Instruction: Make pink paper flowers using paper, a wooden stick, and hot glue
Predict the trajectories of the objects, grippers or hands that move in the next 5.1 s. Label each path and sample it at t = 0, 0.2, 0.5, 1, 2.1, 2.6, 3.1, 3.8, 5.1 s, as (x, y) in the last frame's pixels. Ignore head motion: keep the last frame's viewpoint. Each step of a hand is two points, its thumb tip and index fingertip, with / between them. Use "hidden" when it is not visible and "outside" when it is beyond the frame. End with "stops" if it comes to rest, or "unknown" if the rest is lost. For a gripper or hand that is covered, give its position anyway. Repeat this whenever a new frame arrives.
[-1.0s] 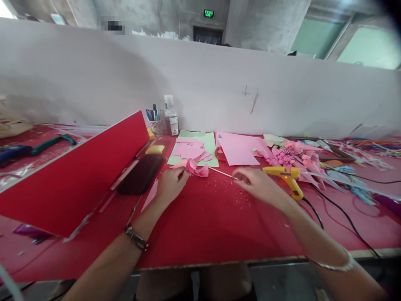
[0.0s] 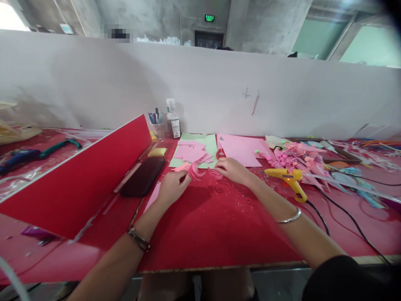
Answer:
pink paper flower: (195, 172) (199, 177) (204, 188) (208, 193) (212, 193) (213, 193) (214, 193) (215, 195) (216, 197)
curved pink paper petal: (217, 174) (219, 182) (221, 191) (219, 198) (217, 196) hidden hidden hidden hidden
left hand: (188, 176)/(185, 185) (192, 179)/(188, 188) (197, 187)/(193, 195) (200, 192)/(198, 196) (202, 192)/(205, 186) (206, 191)/(205, 191) (208, 191)/(206, 193) (208, 192)/(208, 192) (208, 195)/(204, 200)
right hand: (215, 169)/(215, 173) (218, 179)/(216, 180) (224, 188)/(222, 188) (224, 193)/(220, 196) (221, 192)/(219, 193) (221, 190)/(217, 193) (221, 193)/(219, 194) (221, 193)/(218, 196) (220, 195)/(217, 198)

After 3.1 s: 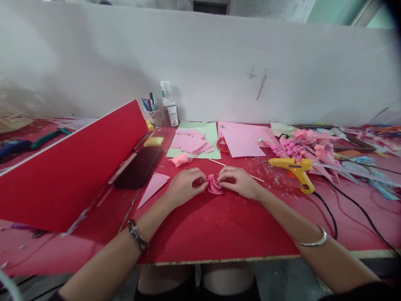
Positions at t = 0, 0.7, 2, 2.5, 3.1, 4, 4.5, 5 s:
left hand: (207, 183)/(205, 184) (207, 183)/(207, 184) (207, 187)/(203, 191) (208, 186)/(205, 189) (208, 187)/(204, 191) (208, 188)/(203, 192) stops

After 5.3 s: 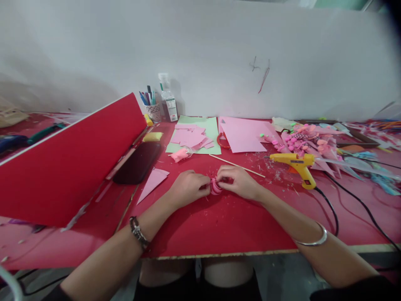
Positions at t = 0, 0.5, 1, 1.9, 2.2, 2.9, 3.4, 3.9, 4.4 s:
pink paper flower: (216, 186) (215, 186) (216, 185) (211, 175) (210, 176) (213, 177) (213, 175) (213, 178) (213, 178)
left hand: (208, 185)/(202, 191) (207, 186)/(201, 191) (210, 185)/(202, 190) (207, 183)/(209, 165) (205, 177)/(206, 169) (207, 180)/(210, 176) (208, 180)/(211, 178) (209, 181)/(211, 179) (206, 179)/(207, 178)
right hand: (218, 184)/(218, 187) (219, 184)/(219, 186) (220, 183)/(221, 185) (220, 180)/(218, 181) (219, 180)/(216, 180) (219, 179)/(216, 179) (218, 180)/(215, 181) (218, 179)/(215, 179) (221, 175)/(217, 169)

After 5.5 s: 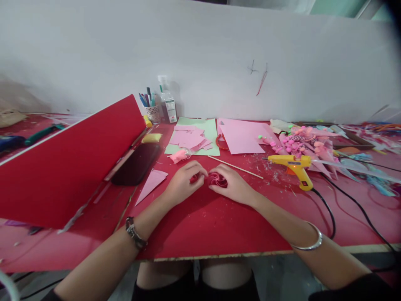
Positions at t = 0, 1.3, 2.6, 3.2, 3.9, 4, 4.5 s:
left hand: (203, 177)/(208, 178) (204, 175)/(206, 177) (202, 170)/(198, 181) (194, 163)/(195, 170) (180, 154)/(182, 159) (181, 155)/(181, 162) (184, 158)/(183, 149)
right hand: (211, 187)/(209, 177) (212, 187)/(209, 178) (211, 189)/(207, 169) (214, 180)/(212, 173) (218, 178)/(215, 171) stops

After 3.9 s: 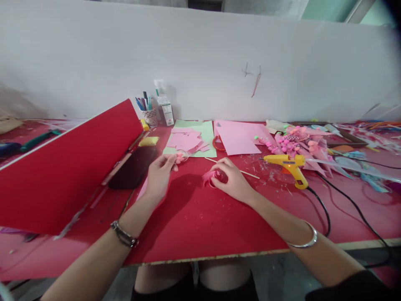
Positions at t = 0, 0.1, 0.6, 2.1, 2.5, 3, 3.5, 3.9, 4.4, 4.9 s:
pink paper cone: (143, 191) (143, 191) (143, 191) (143, 191) (143, 191) (143, 191) (143, 191) (146, 188) (149, 185) (152, 182)
small peach-pink packet: (180, 157) (180, 157) (180, 157) (180, 157) (180, 157) (180, 157) (180, 157) (179, 159) (163, 148) (181, 158)
left hand: (177, 157)/(178, 162) (178, 157)/(178, 165) (181, 161)/(179, 152) (205, 185)/(209, 173) (202, 182)/(204, 178) (201, 181)/(203, 182) (196, 173)/(197, 168) (180, 166)/(177, 154) (169, 155)/(166, 146) (157, 184)/(144, 183)
right hand: (215, 179)/(211, 173) (215, 179)/(211, 173) (213, 181)/(210, 171) (211, 186)/(204, 171) (209, 187)/(202, 170) (208, 188)/(205, 180) (208, 189)/(206, 180) (211, 184)/(209, 175) (213, 182)/(211, 172) (212, 183)/(210, 170)

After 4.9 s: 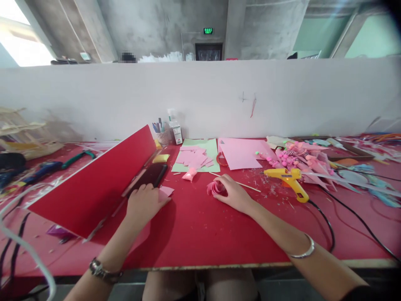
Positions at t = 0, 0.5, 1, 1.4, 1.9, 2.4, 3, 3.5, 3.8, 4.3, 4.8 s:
yellow hot glue gun: (287, 176) (287, 176) (287, 176) (287, 176) (270, 153) (234, 177) (230, 179) (231, 178) (233, 177) stops
pink paper cone: (165, 193) (164, 192) (186, 186) (194, 183) (194, 184) (194, 183) (195, 183) (196, 184) (197, 184) stops
left hand: (168, 196)/(157, 196) (168, 194)/(162, 189) (188, 193)/(189, 179) (195, 188)/(194, 180) (193, 188)/(194, 180) (193, 188)/(197, 181) (193, 187)/(198, 179) (195, 189)/(198, 181) (196, 191)/(200, 183) (197, 193)/(198, 188) (199, 194)/(195, 196)
right hand: (216, 195)/(214, 184) (225, 199)/(223, 177) (297, 202)/(302, 200) (290, 188)/(294, 184) (260, 170)/(271, 166) (228, 188)/(237, 182) (233, 189)/(236, 184) (237, 188)/(238, 185) (240, 186)/(240, 181) (242, 184)/(240, 177) (243, 184)/(241, 178)

